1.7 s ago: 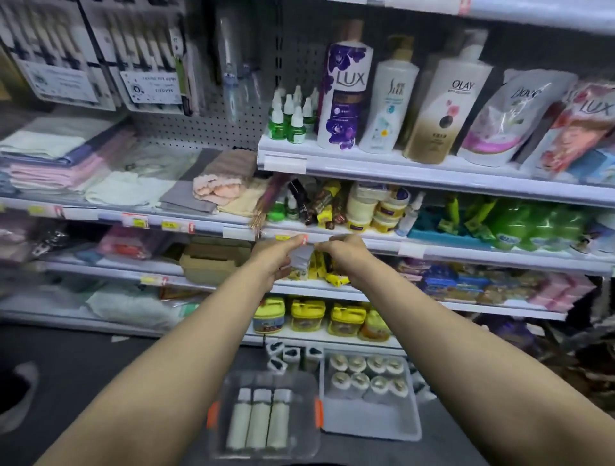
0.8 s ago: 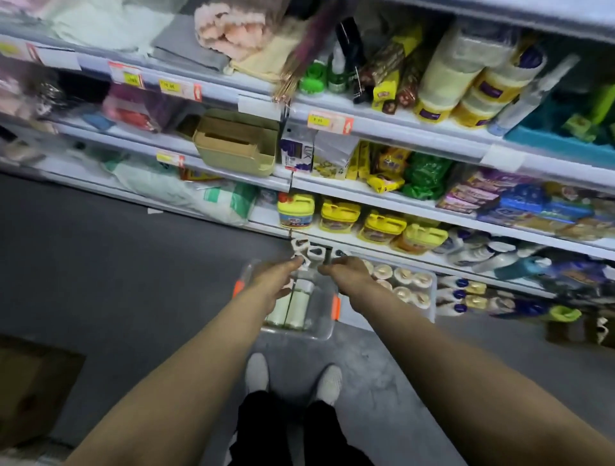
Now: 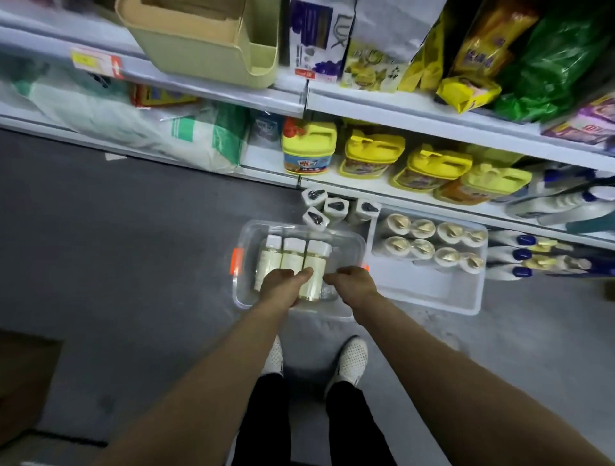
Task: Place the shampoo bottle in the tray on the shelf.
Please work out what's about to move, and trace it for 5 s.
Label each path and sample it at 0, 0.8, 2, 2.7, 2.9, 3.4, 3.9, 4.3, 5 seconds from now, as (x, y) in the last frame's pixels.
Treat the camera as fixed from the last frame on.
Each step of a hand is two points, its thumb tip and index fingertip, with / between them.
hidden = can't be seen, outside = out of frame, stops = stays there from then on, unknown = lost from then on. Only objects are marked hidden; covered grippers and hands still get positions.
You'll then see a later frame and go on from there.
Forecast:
pale yellow shampoo bottle with white cap: (291, 261) (291, 261) (297, 269) (293, 273) (292, 266) (259, 147) hidden hidden hidden
pale yellow shampoo bottle with white cap: (313, 270) (313, 270) (322, 269) (324, 272) (332, 266) (366, 160) hidden hidden hidden
left hand: (312, 267)/(304, 277) (296, 271)/(282, 269) (311, 280)/(291, 274) (310, 286)/(299, 281) (311, 286)/(304, 278) (298, 216)/(279, 180) unknown
right hand: (322, 275)/(336, 269) (309, 278)/(320, 274) (306, 281)/(332, 275) (314, 291)/(328, 276) (319, 292)/(328, 277) (344, 227)/(343, 195) unknown

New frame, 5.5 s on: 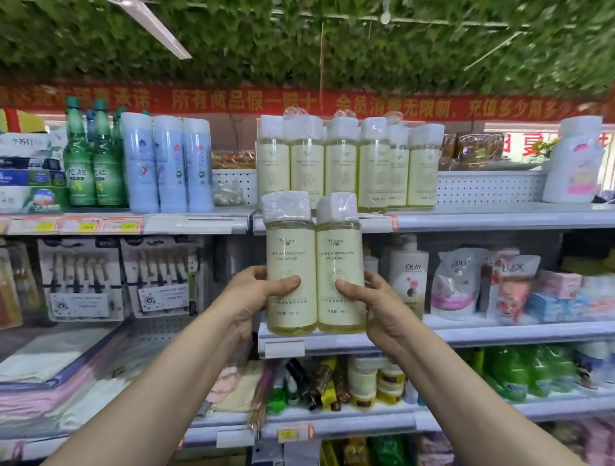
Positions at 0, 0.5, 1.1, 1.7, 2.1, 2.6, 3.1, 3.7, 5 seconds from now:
pale yellow shampoo bottle with white cap: (290, 263) (345, 221) (406, 165) (419, 156) (419, 157) (413, 162) stops
pale yellow shampoo bottle with white cap: (340, 263) (387, 221) (447, 165) (451, 159) (450, 161) (446, 162) (445, 163) (439, 163) (436, 167)
left hand: (298, 284)/(284, 274) (360, 237)/(337, 229) (418, 183)/(401, 177) (432, 165)/(402, 157) (431, 168)/(406, 160) (428, 168)/(397, 165) (427, 177)/(400, 162) (421, 177)/(400, 154) (417, 182)/(395, 152)
right hand: (337, 288)/(344, 270) (385, 244)/(385, 229) (450, 185)/(439, 176) (452, 175)/(446, 167) (449, 176)/(446, 168) (446, 177)/(441, 173) (443, 180)/(444, 171) (437, 180)/(438, 173) (435, 187)/(433, 177)

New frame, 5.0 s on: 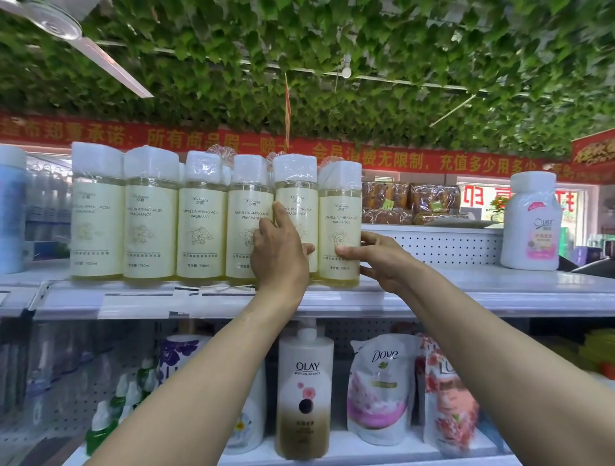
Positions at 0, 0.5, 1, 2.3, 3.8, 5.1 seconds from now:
left hand: (308, 243)/(274, 201) (307, 249)/(277, 208) (302, 251)/(276, 213) (318, 168)/(291, 170) (299, 198)/(289, 159) (306, 168)/(312, 163)
right hand: (335, 251)/(340, 236) (333, 252)/(337, 239) (332, 252)/(339, 244) (331, 230)/(346, 226) (334, 235)/(341, 242) (329, 240)/(343, 227)

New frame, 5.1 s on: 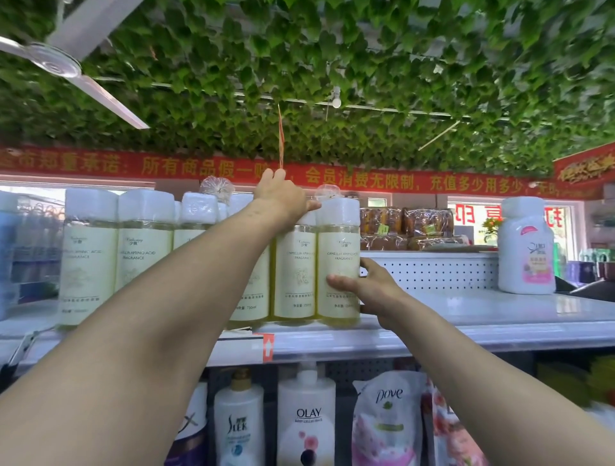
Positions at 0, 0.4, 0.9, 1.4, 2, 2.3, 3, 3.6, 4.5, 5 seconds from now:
left hand: (302, 204)/(307, 198) (312, 199)/(287, 200) (312, 210)/(290, 195) (259, 250)/(252, 216) outside/(86, 452) outside outside outside unknown
right hand: (327, 277)/(341, 262) (329, 280)/(337, 265) (324, 274)/(338, 268) (295, 279)/(331, 271) outside outside outside outside unknown

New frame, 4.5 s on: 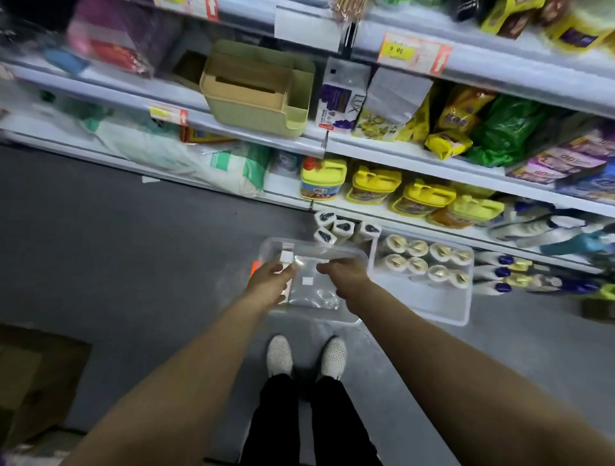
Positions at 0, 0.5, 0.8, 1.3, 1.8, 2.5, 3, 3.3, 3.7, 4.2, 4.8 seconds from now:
pale yellow shampoo bottle with white cap: (284, 272) (284, 272) (284, 272) (284, 272) (289, 276) (296, 277) (308, 252) (321, 209) (390, 26) hidden hidden
left hand: (296, 264)/(286, 270) (285, 281)/(277, 286) (281, 283)/(274, 288) (277, 278)/(278, 280) (283, 284)/(286, 280) (290, 281)/(292, 280) (299, 257)/(295, 254) (310, 217)/(310, 214) (377, 116)/(342, 30) unknown
right hand: (319, 268)/(322, 268) (303, 284)/(308, 285) (296, 287)/(301, 288) (287, 283)/(297, 280) (278, 281)/(284, 279) (291, 284)/(296, 283) (302, 263)/(305, 258) (312, 221)/(318, 212) (373, 80)/(395, 61) unknown

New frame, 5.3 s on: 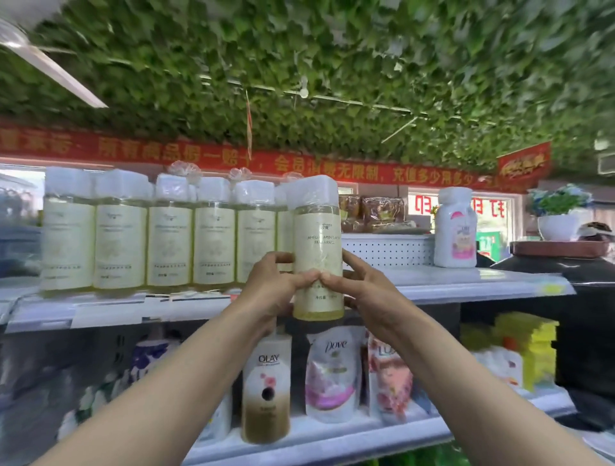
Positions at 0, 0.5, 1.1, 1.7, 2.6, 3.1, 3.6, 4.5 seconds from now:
pale yellow shampoo bottle with white cap: (317, 249) (345, 232) (341, 230) (331, 235) (323, 234) stops
left hand: (320, 273)/(297, 258) (349, 250)/(331, 238) (346, 246)/(334, 238) (351, 254)/(340, 247) (311, 261)/(305, 260) (285, 298)/(278, 300) (228, 408)/(221, 413) outside
right hand: (320, 280)/(324, 251) (349, 256)/(352, 234) (343, 253)/(345, 237) (334, 260)/(335, 244) (327, 251)/(334, 249) (310, 298)/(318, 297) (251, 408)/(261, 404) outside

